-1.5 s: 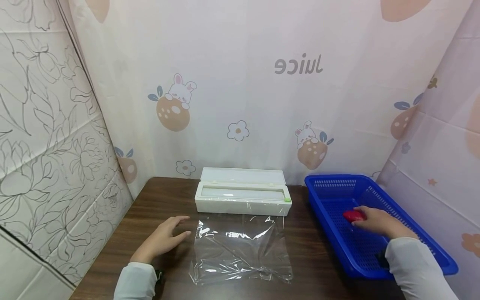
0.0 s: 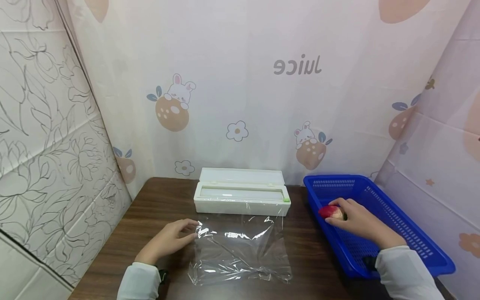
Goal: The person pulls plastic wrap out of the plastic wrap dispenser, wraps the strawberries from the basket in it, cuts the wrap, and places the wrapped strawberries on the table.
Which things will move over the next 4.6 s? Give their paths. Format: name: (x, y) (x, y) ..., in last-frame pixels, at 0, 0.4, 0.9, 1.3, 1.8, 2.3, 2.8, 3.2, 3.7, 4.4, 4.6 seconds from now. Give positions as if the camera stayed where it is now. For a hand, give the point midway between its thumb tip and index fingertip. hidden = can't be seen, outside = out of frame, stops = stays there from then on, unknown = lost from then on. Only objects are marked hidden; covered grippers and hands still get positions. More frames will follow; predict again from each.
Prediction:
red strawberry: (331, 212) (318, 216) (307, 216) (299, 218) (289, 222) (276, 229) (267, 233) (258, 235) (253, 237) (246, 237) (244, 238)
left hand: (204, 231) (207, 232) (211, 232) (213, 232) (216, 233) (225, 235) (231, 236) (240, 235) (249, 238) (253, 242) (252, 242)
right hand: (336, 215) (323, 217) (312, 217) (304, 220) (294, 223) (281, 231) (273, 234) (265, 237) (260, 241) (255, 241) (255, 241)

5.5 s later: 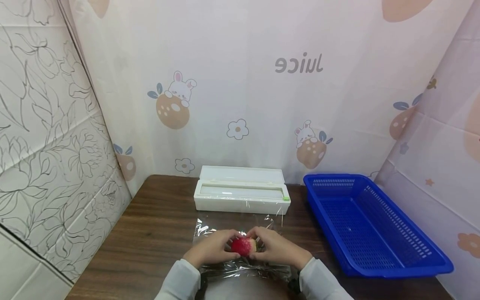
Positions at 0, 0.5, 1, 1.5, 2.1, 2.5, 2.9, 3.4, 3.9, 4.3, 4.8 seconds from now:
red strawberry: (243, 247) (243, 253) (243, 258) stops
left hand: (249, 250) (250, 255) (248, 262) (246, 263) (246, 261) (241, 255) (235, 261) (231, 281) (231, 279) (232, 278) (231, 273)
right hand: (255, 249) (255, 256) (255, 260) (253, 261) (253, 261) (260, 256) (268, 260) (272, 279) (274, 277) (277, 277) (277, 271)

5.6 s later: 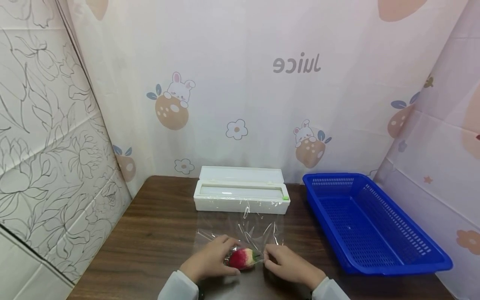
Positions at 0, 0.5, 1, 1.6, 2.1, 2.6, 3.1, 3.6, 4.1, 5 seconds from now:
red strawberry: (241, 259) (242, 259) (241, 258) (242, 256) (242, 252) (240, 251) (240, 251) (241, 249) (241, 245) (239, 238)
clear plastic wrap sheet: (240, 241) (240, 240) (240, 240) (240, 238) (239, 236) (239, 235) (239, 234) (239, 232) (240, 230) (240, 227)
left hand: (247, 261) (250, 261) (250, 262) (251, 258) (251, 255) (249, 254) (241, 248) (247, 247) (247, 246) (244, 236)
right hand: (274, 264) (274, 264) (273, 260) (271, 255) (258, 263) (256, 255) (254, 252) (253, 248) (251, 247) (251, 232)

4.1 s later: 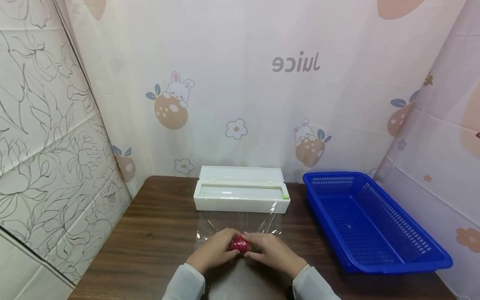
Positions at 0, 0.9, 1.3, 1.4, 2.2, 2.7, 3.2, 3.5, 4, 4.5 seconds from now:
red strawberry: (241, 244) (240, 238) (240, 236) (239, 236) (239, 235) (240, 233) (239, 229) (239, 228) (239, 224) (239, 222)
clear plastic wrap sheet: (240, 230) (240, 227) (240, 226) (240, 226) (239, 226) (240, 225) (239, 223) (239, 222) stops
left hand: (247, 246) (244, 235) (242, 233) (241, 232) (240, 234) (244, 236) (244, 231) (244, 229) (243, 224) (242, 225)
right hand: (251, 246) (251, 232) (254, 231) (254, 231) (254, 231) (254, 229) (255, 229) (252, 230) (251, 226) (251, 224)

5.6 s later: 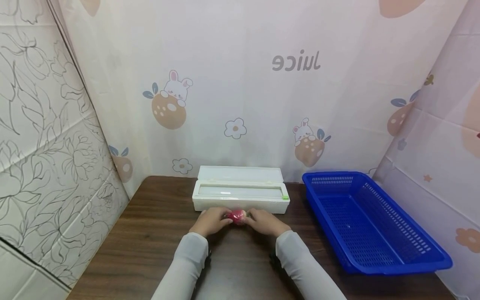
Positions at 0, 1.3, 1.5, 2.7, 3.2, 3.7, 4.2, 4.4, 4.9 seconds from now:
left hand: (240, 218) (242, 223) (242, 223) (235, 221) (205, 197) stops
right hand: (252, 220) (254, 220) (255, 218) (254, 217) (254, 217) (255, 216) (260, 213) (264, 208) (285, 195)

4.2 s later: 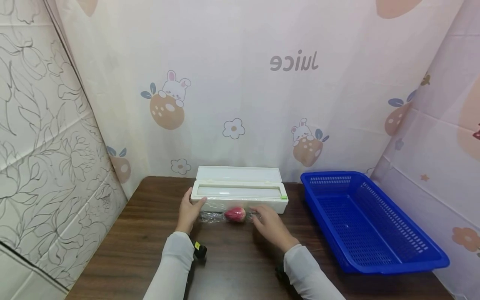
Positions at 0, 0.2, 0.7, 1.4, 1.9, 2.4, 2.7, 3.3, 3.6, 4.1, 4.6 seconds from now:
right hand: (258, 213) (263, 208) (283, 195) stops

